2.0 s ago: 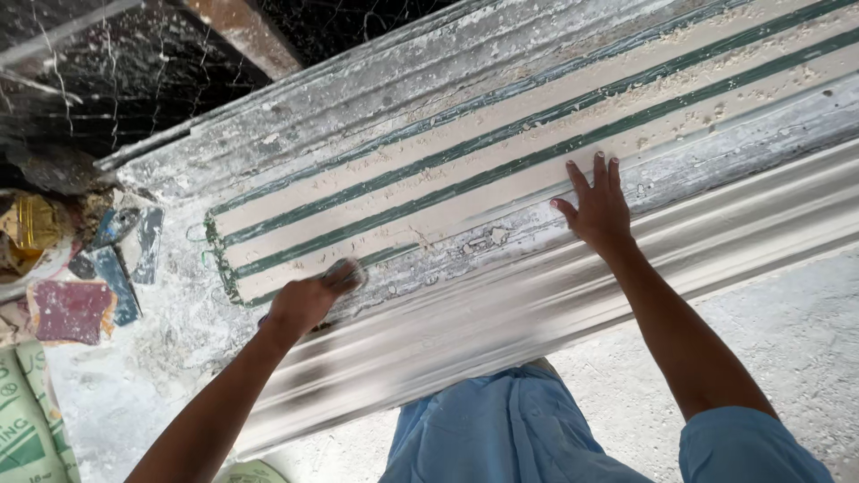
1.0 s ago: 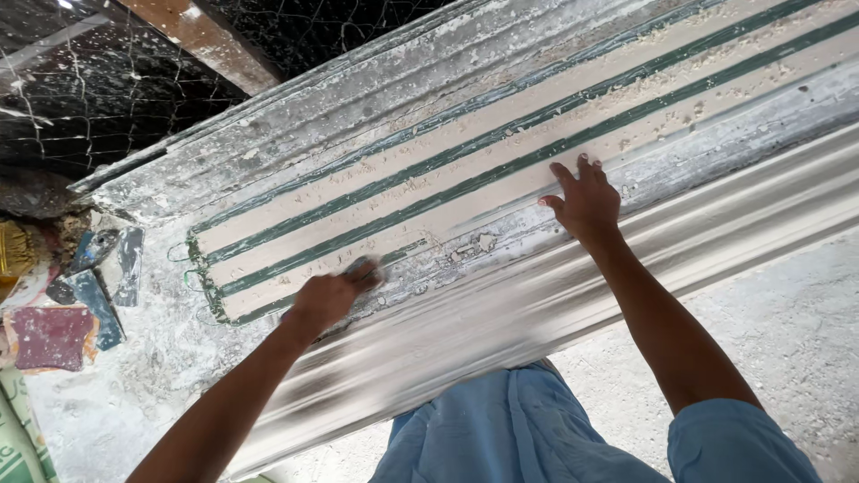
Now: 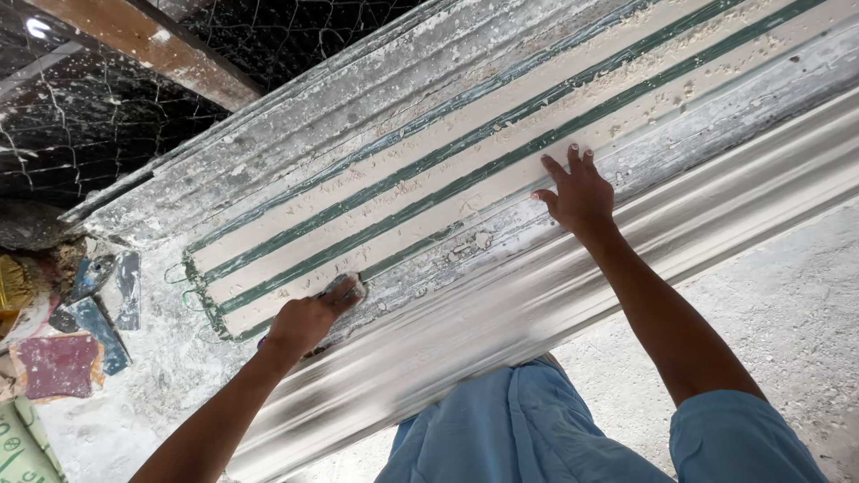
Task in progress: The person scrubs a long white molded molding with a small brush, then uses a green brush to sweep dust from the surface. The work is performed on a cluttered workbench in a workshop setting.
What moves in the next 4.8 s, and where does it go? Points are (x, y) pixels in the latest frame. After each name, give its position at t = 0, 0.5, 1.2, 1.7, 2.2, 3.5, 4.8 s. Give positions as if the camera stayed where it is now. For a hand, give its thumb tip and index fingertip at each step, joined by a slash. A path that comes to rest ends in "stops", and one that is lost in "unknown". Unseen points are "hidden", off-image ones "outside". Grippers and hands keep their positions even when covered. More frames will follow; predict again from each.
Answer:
small dark-handled scraping tool: (341, 291) (370, 279) (411, 250) (466, 220) (497, 205) (410, 248) (528, 211)
left hand: (322, 307)/(366, 292) (361, 294)/(394, 278) (401, 264)/(425, 253) (452, 243)/(472, 227) (487, 222)/(507, 214) (402, 261)/(436, 249) (520, 220)/(542, 205)
right hand: (534, 196)/(546, 158) (531, 197)/(545, 158) (567, 189)/(580, 150) (570, 181)/(572, 157) (572, 184)/(574, 162) (598, 177)/(609, 130) (616, 170)/(618, 136)

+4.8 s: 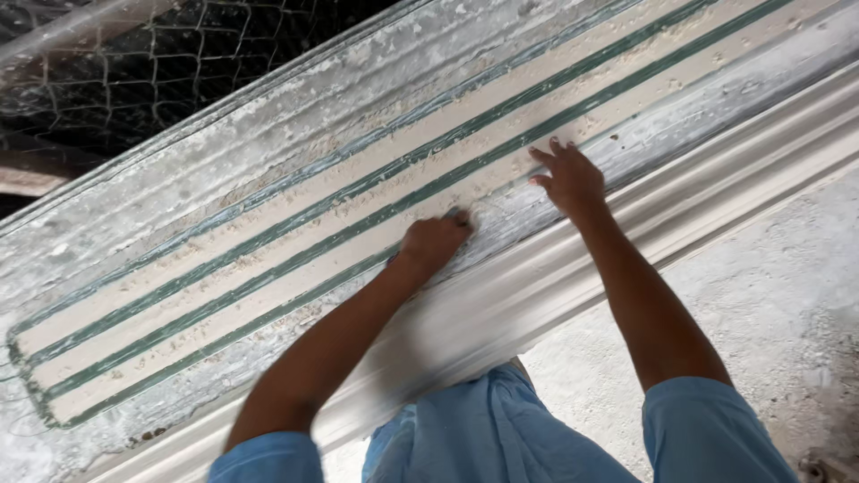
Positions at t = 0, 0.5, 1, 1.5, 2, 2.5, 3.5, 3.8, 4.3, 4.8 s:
small dark-handled scraping tool: (454, 220) (426, 226) (400, 236) (424, 217) (421, 227) (453, 214) (523, 225) (520, 213) (533, 197) (577, 169)
left hand: (446, 230)/(467, 214) (413, 242)/(433, 227) (393, 246)/(422, 239) (422, 228)/(446, 223) (404, 247)/(433, 238) (436, 227)/(470, 216) (535, 246)/(528, 214) (525, 235)/(538, 205) (525, 209)/(546, 200) (561, 195)/(590, 180)
right hand: (534, 173)/(534, 140) (532, 175)/(530, 143) (527, 175)/(529, 140) (527, 171)/(527, 138) (535, 172)/(528, 141) (574, 170)/(568, 138) (612, 141)/(613, 139) (650, 116)/(647, 75) (730, 97)/(737, 55) (743, 95)/(751, 53)

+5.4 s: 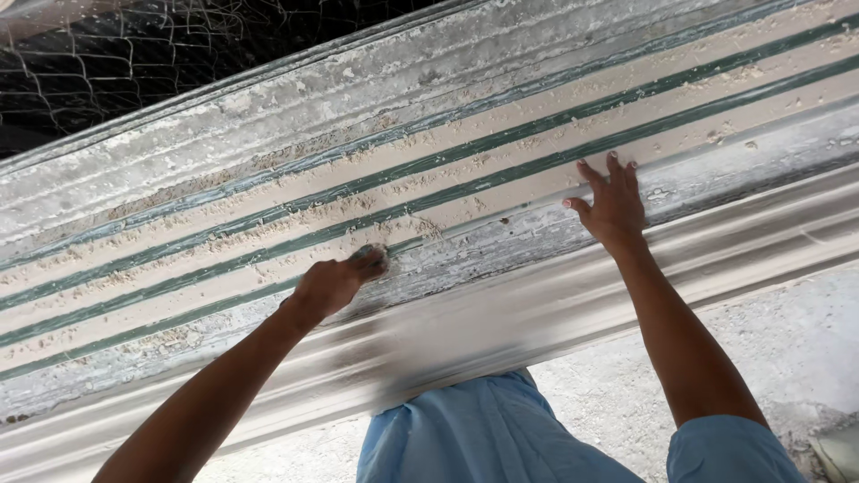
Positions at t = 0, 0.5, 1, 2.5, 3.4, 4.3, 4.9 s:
small dark-handled scraping tool: (364, 260) (368, 262) (394, 275) (501, 226) (331, 254) (374, 249) (461, 219)
left hand: (360, 270)/(395, 263) (354, 277)/(395, 268) (382, 295)/(405, 272) (487, 245)/(510, 239) (330, 272)/(366, 256) (384, 255)/(421, 244) (441, 233)/(475, 230)
right hand: (564, 204)/(582, 162) (560, 207)/(575, 165) (559, 205)/(577, 165) (553, 210)/(569, 169) (581, 196)/(595, 157) (591, 181)/(607, 133) (592, 186)/(609, 137)

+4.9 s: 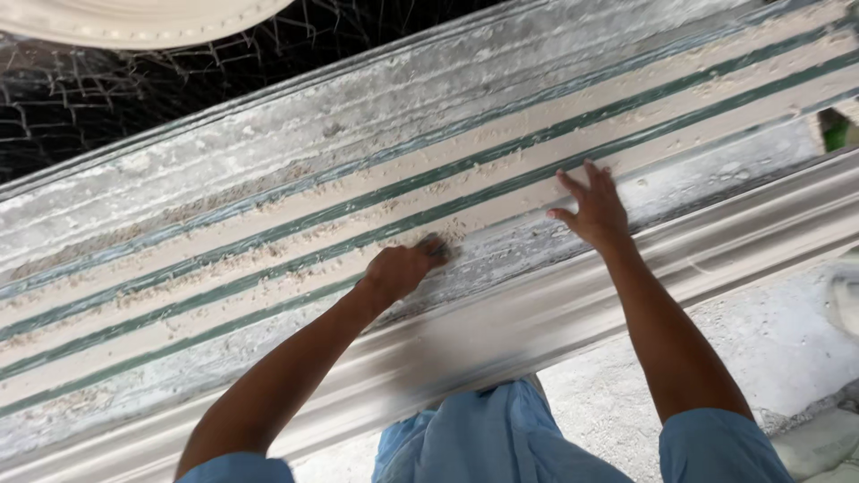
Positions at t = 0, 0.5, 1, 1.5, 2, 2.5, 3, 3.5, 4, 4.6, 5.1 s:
small dark-handled scraping tool: (428, 250) (462, 243) (491, 231) (422, 267) (437, 249) (477, 233) (505, 224) (548, 224) (546, 223) (560, 219) (474, 247)
left hand: (409, 265)/(442, 260) (453, 259)/(476, 252) (482, 242)/(503, 241) (416, 275)/(423, 264) (419, 274)/(457, 254) (458, 253)/(486, 242) (483, 241)/(516, 234) (539, 240)/(560, 233) (527, 245)/(553, 232) (553, 235)/(569, 227) (482, 259)/(480, 250)
right hand: (549, 214)/(560, 169) (550, 216)/(562, 172) (551, 218)/(561, 175) (545, 216)/(557, 172) (549, 214)/(556, 172) (546, 216)/(556, 177) (655, 192)/(680, 152) (650, 193)/(667, 155) (652, 188)/(668, 151) (646, 192)/(656, 158) (651, 188)/(662, 155)

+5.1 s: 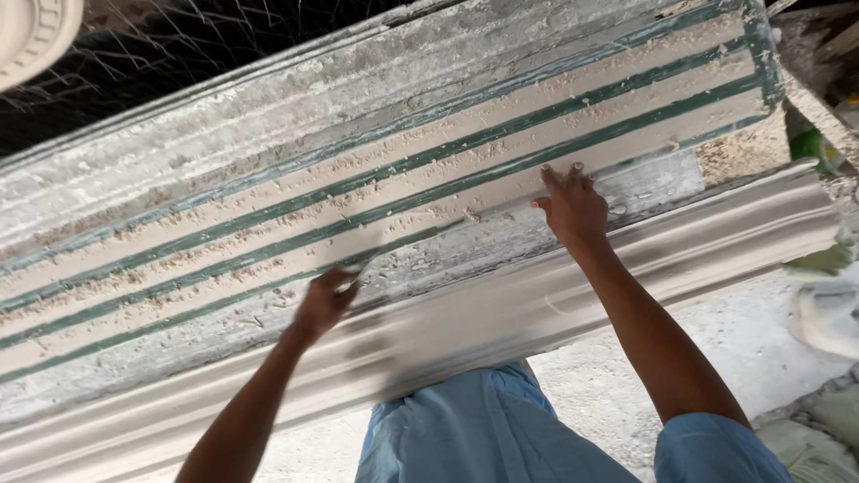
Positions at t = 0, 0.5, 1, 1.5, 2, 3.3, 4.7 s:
small dark-handled scraping tool: (349, 272) (424, 239) (457, 230) (471, 222) (493, 218) (435, 249) (496, 231)
left hand: (356, 285)/(358, 274) (422, 263)/(440, 240) (439, 254)/(463, 249) (459, 244)/(480, 241) (486, 234)/(502, 233) (437, 264)/(449, 243) (494, 252)/(521, 232)
right hand: (532, 201)/(542, 165) (539, 199)/(544, 169) (538, 199)/(542, 168) (542, 205)/(548, 173) (541, 207)/(541, 181) (611, 197)/(617, 165) (601, 200)/(609, 170)

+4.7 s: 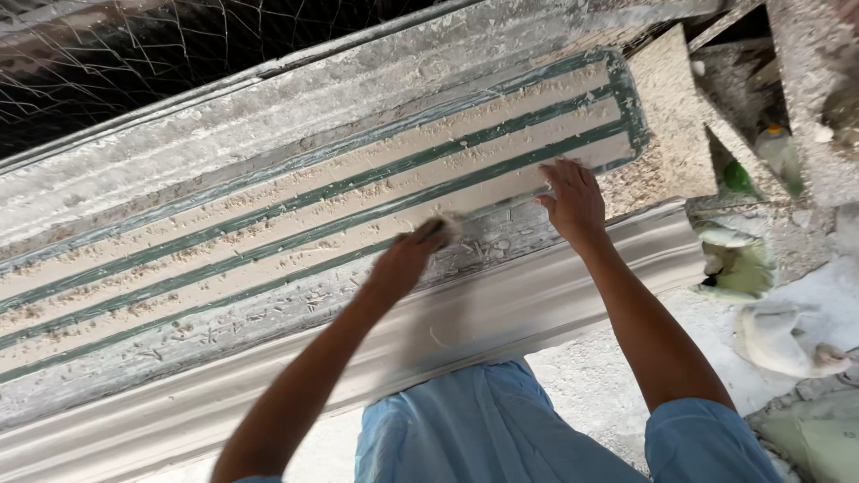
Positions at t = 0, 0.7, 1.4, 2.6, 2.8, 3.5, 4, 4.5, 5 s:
small dark-handled scraping tool: (428, 231) (391, 247) (396, 249) (479, 221) (420, 231) (443, 225) (430, 241) (574, 172) (541, 181)
left hand: (427, 252)/(452, 232) (369, 267)/(408, 259) (386, 259)/(416, 253) (469, 240)/(493, 232) (416, 245)/(445, 236) (434, 238)/(470, 226) (439, 247)/(438, 244) (574, 191)/(574, 188) (565, 193)/(561, 198)
right hand: (537, 197)/(544, 167) (540, 203)/(541, 174) (588, 187)/(629, 143) (589, 179)/(625, 135) (598, 172)/(635, 130) (592, 172)/(625, 131) (594, 166)/(623, 124) (609, 161)/(616, 124) (617, 139)/(618, 141)

